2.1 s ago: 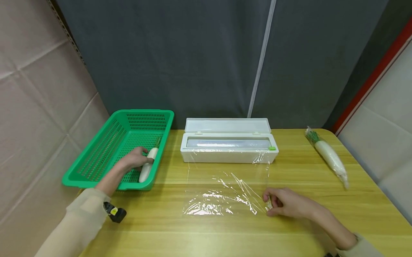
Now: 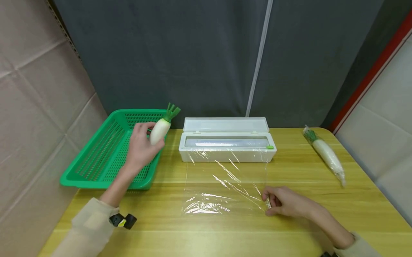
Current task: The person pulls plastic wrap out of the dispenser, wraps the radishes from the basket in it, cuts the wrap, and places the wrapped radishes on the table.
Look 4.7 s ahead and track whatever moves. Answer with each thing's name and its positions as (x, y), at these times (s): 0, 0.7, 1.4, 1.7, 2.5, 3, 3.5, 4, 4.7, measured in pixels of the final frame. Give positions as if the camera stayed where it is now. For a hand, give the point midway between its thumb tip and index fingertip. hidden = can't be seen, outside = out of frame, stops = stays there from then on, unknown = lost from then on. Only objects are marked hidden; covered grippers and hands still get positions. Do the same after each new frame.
white radish with green top: (158, 133) (192, 144) (219, 165) (226, 171) (232, 177) stops
left hand: (156, 134) (190, 146) (218, 167) (224, 173) (234, 178) (235, 181) (234, 181) (232, 179) (214, 180)

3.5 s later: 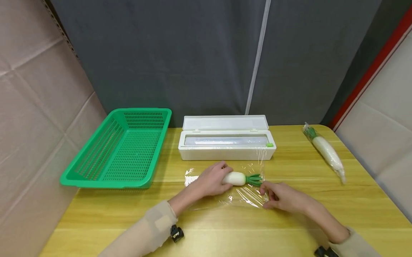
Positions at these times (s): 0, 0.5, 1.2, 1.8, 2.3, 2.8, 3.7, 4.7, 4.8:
clear plastic wrap sheet: (227, 186) (226, 186) (226, 185) (227, 185) (227, 185) (227, 185) (227, 177) (227, 170) (227, 170)
left hand: (233, 180) (232, 177) (214, 179) (194, 190) (190, 216) (187, 211) (183, 191) (188, 171) (188, 169)

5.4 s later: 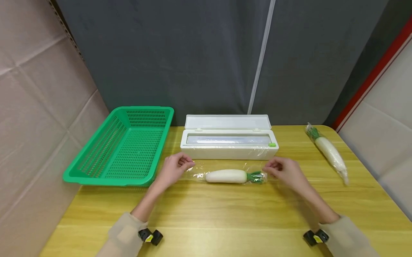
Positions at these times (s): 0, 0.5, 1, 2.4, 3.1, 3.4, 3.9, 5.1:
left hand: (192, 165) (193, 165) (193, 165) (192, 164) (192, 164) (190, 163) (188, 158) (209, 151)
right hand: (266, 170) (264, 167) (263, 165) (262, 166) (264, 167) (268, 166) (275, 161) (274, 143)

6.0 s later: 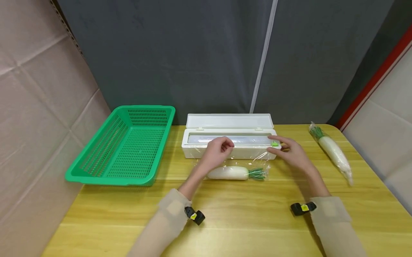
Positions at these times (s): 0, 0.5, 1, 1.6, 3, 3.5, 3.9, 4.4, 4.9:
small green cutter slider: (275, 143) (275, 143) (275, 143) (274, 145) (274, 145) (271, 145) (268, 144) (264, 146) (258, 145)
left hand: (233, 149) (249, 147) (268, 145) (277, 144) (274, 145) (270, 145) (269, 145) (264, 145) (257, 145)

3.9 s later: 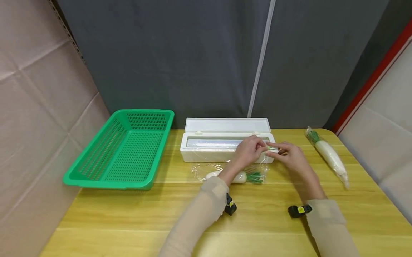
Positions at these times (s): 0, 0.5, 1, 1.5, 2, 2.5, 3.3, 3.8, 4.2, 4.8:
small green cutter slider: (266, 148) (261, 149) (256, 148) (248, 148) (242, 148) (237, 148) (231, 147) (230, 147) (227, 147) (221, 148)
left hand: (267, 149) (262, 149) (255, 149) (248, 149) (243, 149) (237, 148) (231, 148) (229, 148) (226, 148) (220, 148)

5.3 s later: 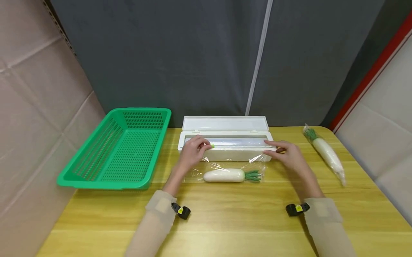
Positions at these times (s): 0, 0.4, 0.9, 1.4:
small green cutter slider: (212, 146) (203, 146) (197, 146) (189, 145)
left hand: (210, 147) (202, 147) (194, 146) (186, 145)

